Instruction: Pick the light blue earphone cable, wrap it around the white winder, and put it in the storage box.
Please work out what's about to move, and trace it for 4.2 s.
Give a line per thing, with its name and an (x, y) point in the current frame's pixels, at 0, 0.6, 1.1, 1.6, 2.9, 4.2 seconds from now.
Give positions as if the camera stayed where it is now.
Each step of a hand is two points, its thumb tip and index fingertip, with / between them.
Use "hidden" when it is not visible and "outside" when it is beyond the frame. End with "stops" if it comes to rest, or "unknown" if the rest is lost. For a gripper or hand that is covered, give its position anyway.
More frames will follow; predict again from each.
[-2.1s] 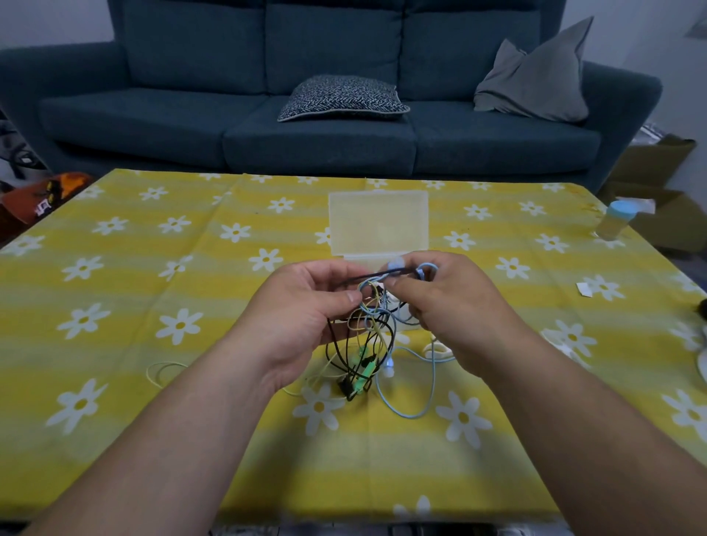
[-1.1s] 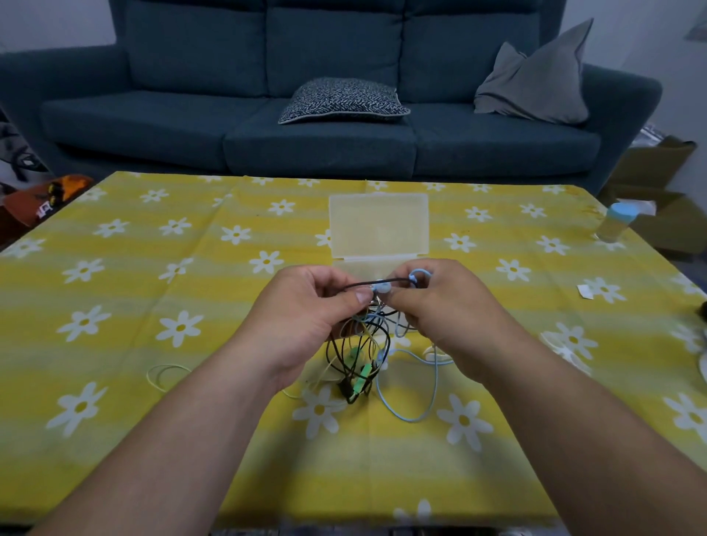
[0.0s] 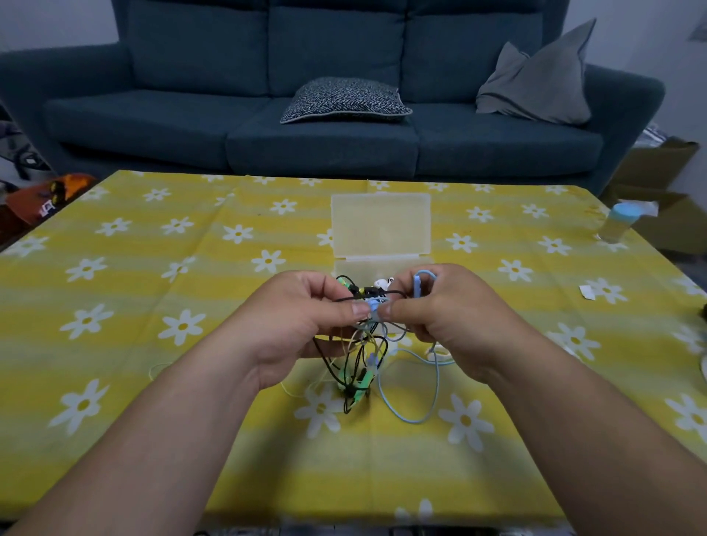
light blue earphone cable: (403, 334) (407, 331) (411, 332) (404, 345) (403, 334) (431, 340)
left hand: (375, 308)/(355, 301) (352, 290)/(362, 275) (344, 286)/(350, 279) (352, 297)/(370, 280) (339, 289)/(353, 289) (328, 262)/(346, 259)
right hand: (376, 315)/(392, 310) (380, 289)/(401, 302) (385, 309)/(388, 283) (365, 310)/(381, 306) (387, 300)/(391, 302) (421, 283)/(390, 279)

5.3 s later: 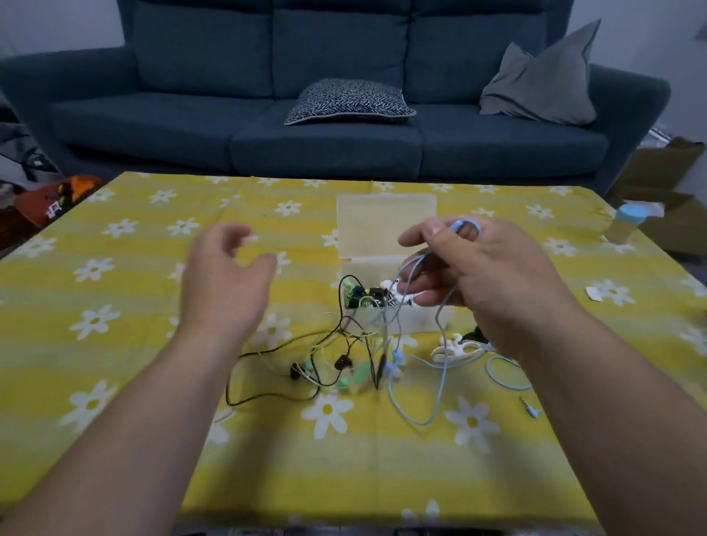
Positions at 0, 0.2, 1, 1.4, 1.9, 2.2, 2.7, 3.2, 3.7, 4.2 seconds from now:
light blue earphone cable: (436, 309) (431, 316) (440, 283) (412, 302) (437, 244) (443, 233) (472, 204) (431, 251) (404, 269) (514, 260)
left hand: (271, 252)/(251, 232) (384, 307)/(396, 284) (326, 262)/(346, 282) (301, 247)/(324, 268) (291, 228)/(284, 283) (289, 257)/(267, 280) (286, 277)/(294, 323) (327, 260)/(350, 297) (452, 354)/(430, 334) (405, 284)/(394, 306)
right hand: (429, 222)/(404, 242) (413, 224)/(388, 236) (442, 224)/(424, 250) (396, 323)/(408, 325) (439, 244)/(435, 296) (441, 238)/(440, 288) (495, 183)/(467, 249) (428, 265)/(434, 282) (427, 262)/(409, 283) (548, 253)/(556, 258)

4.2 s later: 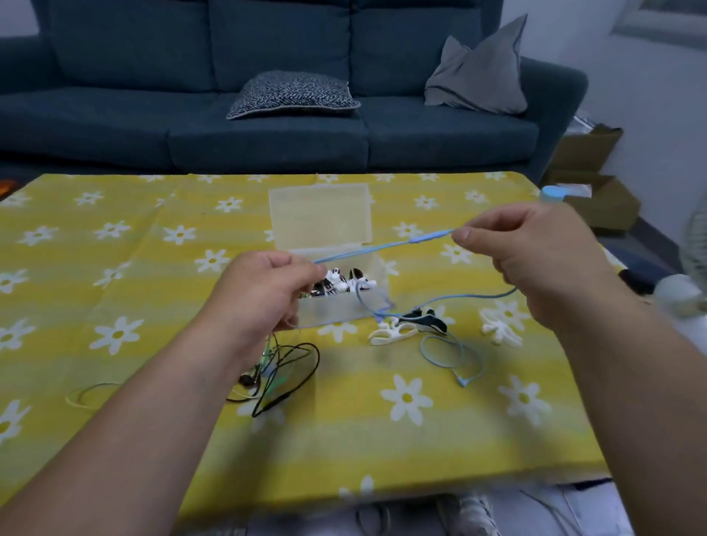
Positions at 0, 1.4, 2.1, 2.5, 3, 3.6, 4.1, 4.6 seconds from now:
light blue earphone cable: (420, 240) (448, 352) (385, 374) (350, 379) (396, 360) (428, 348) (432, 351) (426, 341)
white cable winder: (392, 332) (392, 332) (372, 354) (356, 336) (345, 299) (378, 306) (381, 301) (369, 298)
left hand: (325, 271)/(308, 292) (353, 328)/(355, 353) (347, 354)/(347, 375) (348, 315)/(350, 340) (342, 299)/(351, 286) (372, 308)/(381, 278) (383, 307)/(385, 277) (375, 295)/(372, 267)
right hand: (451, 231)/(459, 235) (431, 313)/(430, 325) (395, 350)/(383, 344) (354, 343)/(356, 334) (386, 314)/(360, 313) (395, 289)/(387, 290) (397, 281)/(387, 279) (391, 274)/(382, 272)

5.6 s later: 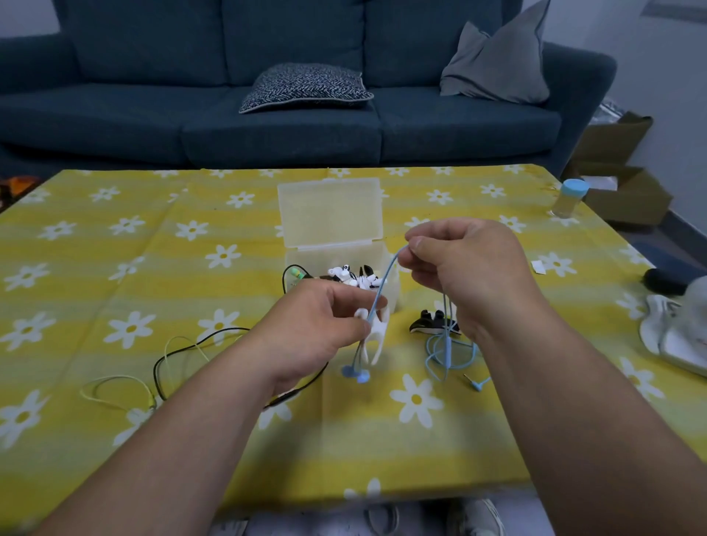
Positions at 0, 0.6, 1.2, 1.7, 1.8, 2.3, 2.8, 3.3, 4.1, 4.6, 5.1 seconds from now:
light blue earphone cable: (442, 332) (459, 332) (460, 333) (452, 338) (451, 339) (327, 313) (372, 269) (344, 263) (377, 281) (346, 263) (314, 264)
white cable winder: (373, 333) (375, 348) (370, 325) (378, 306) (369, 287) (315, 253) (355, 288) (344, 258) (359, 300) (347, 258) (310, 255)
left hand: (367, 328)/(390, 315) (367, 344)/(396, 334) (361, 324)/(375, 301) (371, 307)/(383, 285) (359, 288)/(372, 265) (309, 254)/(306, 237) (349, 285)/(356, 273) (330, 260)/(334, 239) (351, 299)/(362, 282) (337, 263)/(338, 241) (302, 252)/(298, 237)
right hand: (413, 244)/(405, 240) (446, 233)/(439, 225) (461, 225)/(454, 218) (452, 243)/(443, 237) (436, 266)/(428, 264) (339, 350)/(340, 365) (390, 232)/(385, 247) (361, 292)/(355, 316) (408, 222)/(406, 248) (360, 287)/(363, 313) (320, 296)/(316, 321)

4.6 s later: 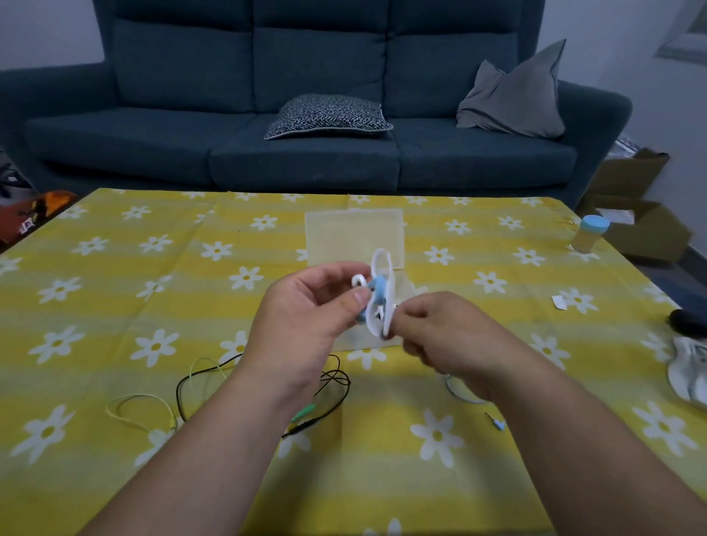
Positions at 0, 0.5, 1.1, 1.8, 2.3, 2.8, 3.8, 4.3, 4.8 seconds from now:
light blue earphone cable: (377, 296) (346, 296) (405, 326) (348, 297) (356, 298) (390, 331) (333, 285) (338, 292) (394, 328)
white cable winder: (379, 293) (341, 286) (395, 335) (343, 286) (352, 289) (387, 326) (327, 278) (333, 285) (389, 325)
left hand: (369, 296)/(372, 276) (333, 283)/(331, 269) (384, 335)/(396, 316) (338, 284)/(336, 268) (347, 280)/(345, 271) (380, 319)/(390, 305) (319, 274)/(318, 265) (325, 276)/(325, 269) (380, 323)/(388, 311)
right hand: (387, 319)/(389, 346) (352, 329)/(347, 354) (436, 270)/(415, 275) (356, 324)/(349, 358) (356, 343)/(352, 374) (399, 292)/(397, 315) (358, 331)/(347, 366) (340, 336)/(335, 374) (422, 262)/(419, 293)

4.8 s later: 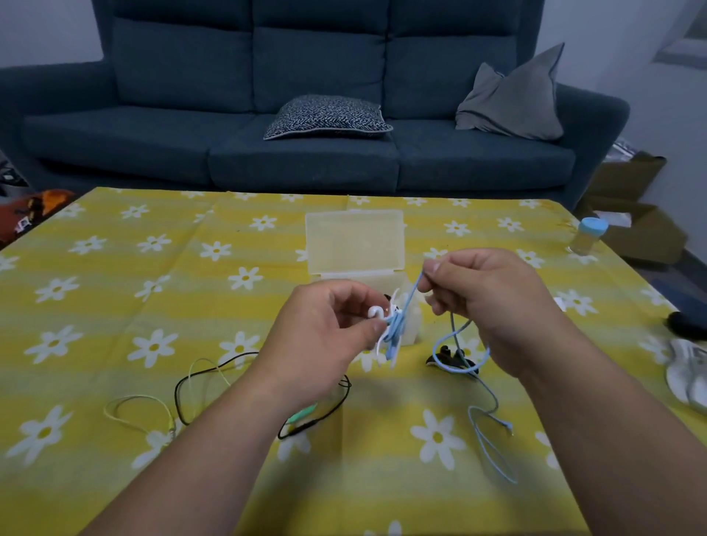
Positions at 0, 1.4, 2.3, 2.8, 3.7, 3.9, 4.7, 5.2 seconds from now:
light blue earphone cable: (395, 329) (312, 276) (242, 267) (328, 266) (405, 319) (396, 300) (368, 297) (405, 329)
white cable winder: (390, 326) (307, 273) (234, 261) (322, 260) (400, 314) (394, 301) (364, 296) (400, 327)
left hand: (381, 324)/(389, 312) (299, 269)/(295, 262) (226, 260)/(220, 252) (313, 254)/(314, 249) (386, 318)/(394, 303) (377, 303)/(387, 287) (359, 295)/(362, 287) (388, 329)/(396, 313)
right hand: (423, 264)/(420, 295) (361, 377)/(360, 409) (545, 206)/(549, 272) (359, 297)/(345, 310) (425, 239)/(424, 271) (407, 269)/(401, 298) (390, 272)/(382, 305) (416, 260)/(414, 284)

